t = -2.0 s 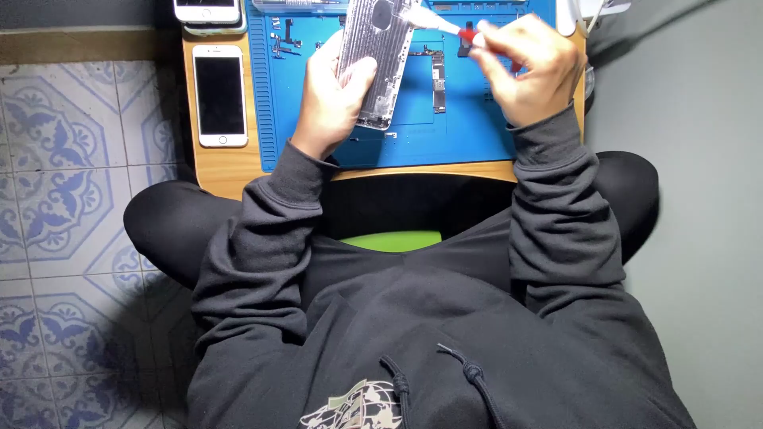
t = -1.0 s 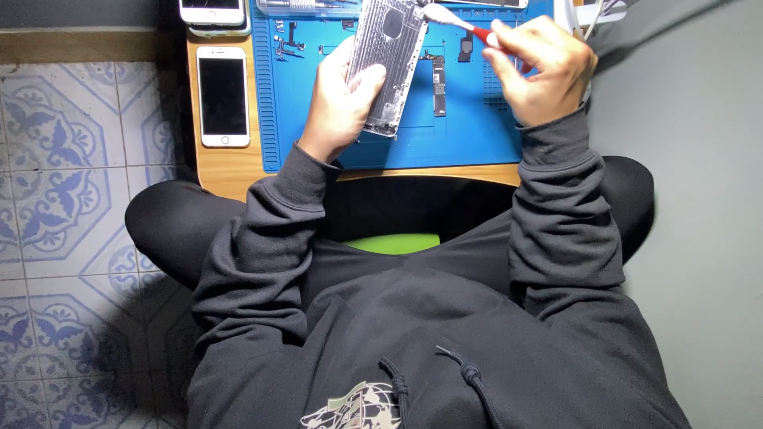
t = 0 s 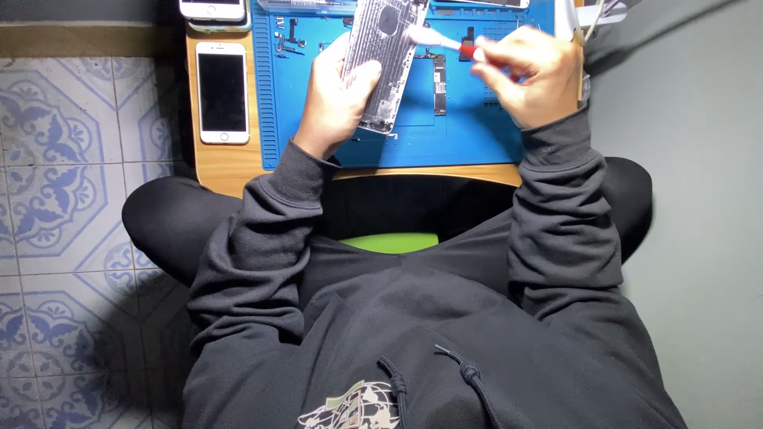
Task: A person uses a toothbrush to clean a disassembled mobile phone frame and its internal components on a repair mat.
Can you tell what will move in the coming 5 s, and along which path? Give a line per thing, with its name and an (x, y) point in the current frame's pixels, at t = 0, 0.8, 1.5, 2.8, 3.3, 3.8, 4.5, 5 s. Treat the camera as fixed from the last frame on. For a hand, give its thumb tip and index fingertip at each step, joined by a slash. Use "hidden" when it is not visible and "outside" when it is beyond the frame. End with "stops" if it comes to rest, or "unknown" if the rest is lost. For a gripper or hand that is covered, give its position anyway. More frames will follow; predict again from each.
red and white toothbrush: (470, 50) (484, 32) (470, 47) (458, 67) (461, 57) (453, 71) (456, 62) (465, 49)
silver phone frame: (384, 60) (387, 60) (381, 60) (378, 54) (375, 53) (370, 53) (369, 52) (368, 47)
left hand: (381, 61)/(389, 35) (385, 60)/(391, 35) (377, 60)/(388, 38) (374, 55)/(382, 34) (370, 53)/(379, 34) (366, 51)/(375, 31) (367, 50)/(374, 29) (357, 41)/(356, 8)
right hand: (470, 59)/(479, 45) (485, 40)/(496, 21) (471, 56)/(481, 40) (460, 74)/(467, 56) (462, 63)/(468, 45) (453, 76)/(460, 65) (455, 68)/(462, 51) (459, 62)/(465, 57)

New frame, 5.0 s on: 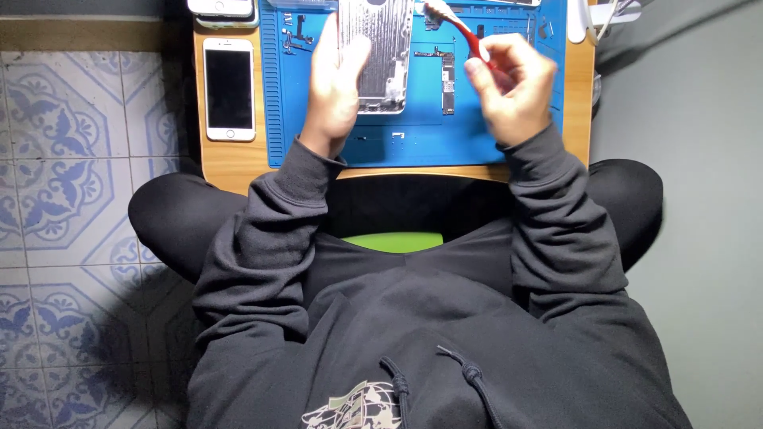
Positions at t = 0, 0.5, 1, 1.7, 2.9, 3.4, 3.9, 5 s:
red and white toothbrush: (476, 46) (467, 39) (443, 37) (421, 52) (572, 23) (576, 28) (575, 48) (575, 48)
silver phone frame: (377, 43) (398, 40) (398, 91) (385, 91) stops
left hand: (366, 37)/(366, 3) (381, 45)/(367, 6) (353, 53)/(347, 24) (384, 119)/(371, 78) (378, 116)/(369, 88) (378, 113)/(374, 67) (348, 68)/(348, 66) (362, 80)/(361, 73)
right hand: (469, 59)/(475, 55) (448, 65)/(450, 70) (447, 58)/(448, 56) (430, 58)/(438, 57) (564, 41)/(563, 60) (577, 38)/(576, 48) (362, 219)/(355, 217) (359, 214)/(365, 205)

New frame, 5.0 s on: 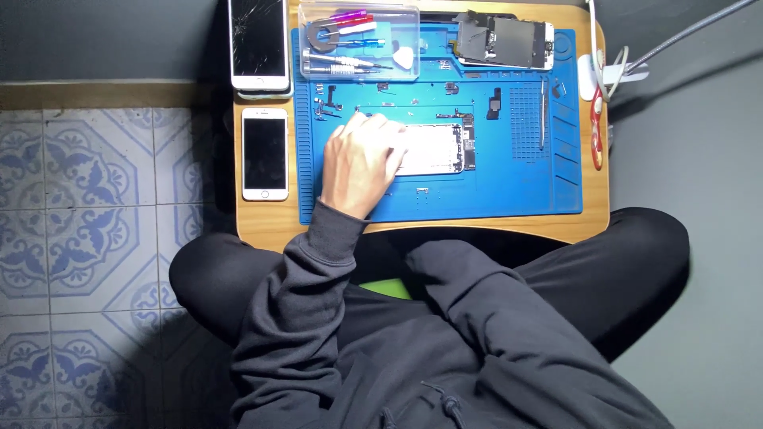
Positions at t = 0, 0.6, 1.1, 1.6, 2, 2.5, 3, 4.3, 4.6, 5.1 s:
red and white toothbrush: (597, 110) (597, 110) (597, 110) (597, 110) (597, 110) (597, 110) (597, 110) (587, 94) (586, 95) (525, 96)
black flex cable assembly: (479, 36) (479, 36) (479, 36) (479, 28) (473, 34) (472, 37) (440, 131) (431, 120) (426, 117) (422, 121)
left hand: (400, 140)/(399, 134) (405, 142)/(402, 127) (404, 143)/(400, 129) (411, 144)/(407, 130) (411, 143)/(407, 129) (414, 141)/(411, 127) (456, 156)/(458, 134) (434, 128)/(440, 126) (431, 128)/(431, 108) (422, 133)/(429, 116)
right hand: (382, 256)/(385, 245) outside/(563, 420) (579, 230)/(562, 221) (489, 40)/(498, 49) (493, 44)/(492, 49) (495, 45)/(496, 48) (462, 144)/(468, 143) (604, 100)/(603, 109) (589, 106)/(595, 116) (526, 117)/(524, 79)

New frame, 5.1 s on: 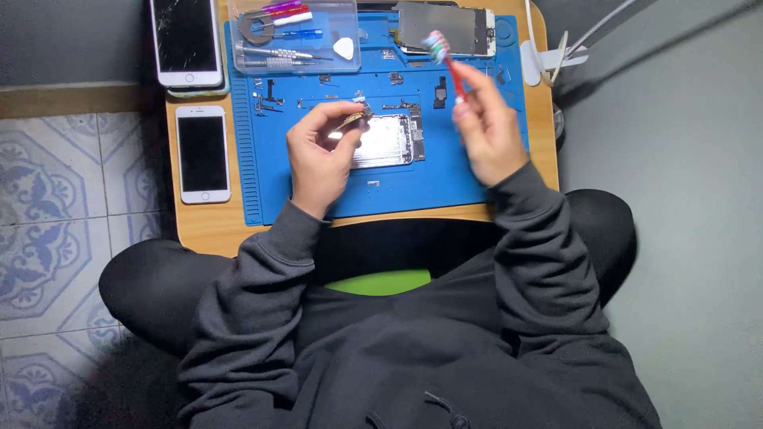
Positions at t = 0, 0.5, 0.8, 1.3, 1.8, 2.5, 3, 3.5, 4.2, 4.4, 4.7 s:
red and white toothbrush: (458, 86) (398, 124) (390, 134) (391, 134) (391, 134) (392, 135) (392, 134) (393, 134) (396, 132) stops
left hand: (358, 128)/(361, 110) (347, 114)/(344, 107) (363, 124)/(354, 117) (355, 118)/(349, 111) (351, 116)/(346, 109) (352, 117)/(348, 111) (350, 117)/(348, 111) stops
right hand: (459, 106)/(455, 68) (403, 145)/(398, 110) (395, 152)/(389, 119) (395, 154)/(389, 124) (398, 153)/(391, 123) (398, 155)/(390, 124) (399, 153)/(391, 124) (400, 154)/(391, 122) (402, 153)/(395, 121) stops

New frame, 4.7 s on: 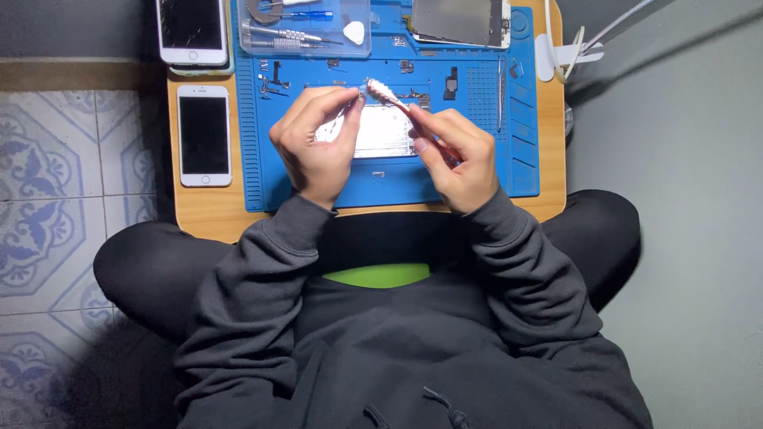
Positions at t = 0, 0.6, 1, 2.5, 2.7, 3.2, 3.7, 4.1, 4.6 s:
black flex cable assembly: (361, 94) (364, 97) (365, 96) (362, 99) (364, 101) (362, 100) (350, 97) stops
left hand: (358, 98)/(357, 92) (363, 99)/(361, 94) (362, 98)/(361, 95) (362, 100)/(359, 95) (364, 100)/(361, 98) (364, 101)/(358, 98) (361, 101)/(352, 86) stops

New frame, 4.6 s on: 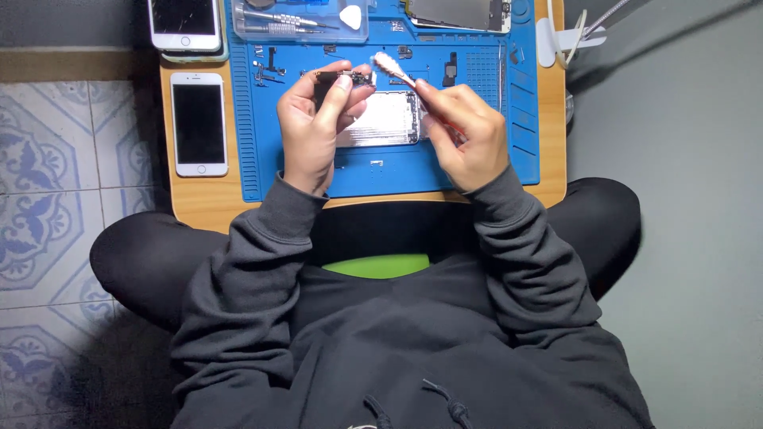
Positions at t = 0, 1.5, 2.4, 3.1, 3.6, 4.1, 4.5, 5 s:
red and white toothbrush: (421, 91) (420, 102) (417, 104) (417, 117) (441, 91) (453, 88) (449, 97) (417, 108)
black flex cable assembly: (343, 80) (358, 86) (368, 83) (371, 88) (411, 122) (422, 117) (416, 127) (383, 80)
left hand: (346, 79)/(350, 65) (366, 89)/(367, 72) (365, 97)/(365, 105) (364, 98)/(361, 113) (398, 133)/(393, 144) (421, 134)/(398, 84) (409, 131)/(412, 116) (363, 91)/(360, 79)
right hand: (428, 115)/(420, 83) (424, 117)/(418, 89) (422, 123)/(413, 95) (423, 131)/(413, 103) (415, 119)/(417, 132) (426, 117)/(429, 120) (418, 120)/(425, 108) (426, 118)/(418, 95)

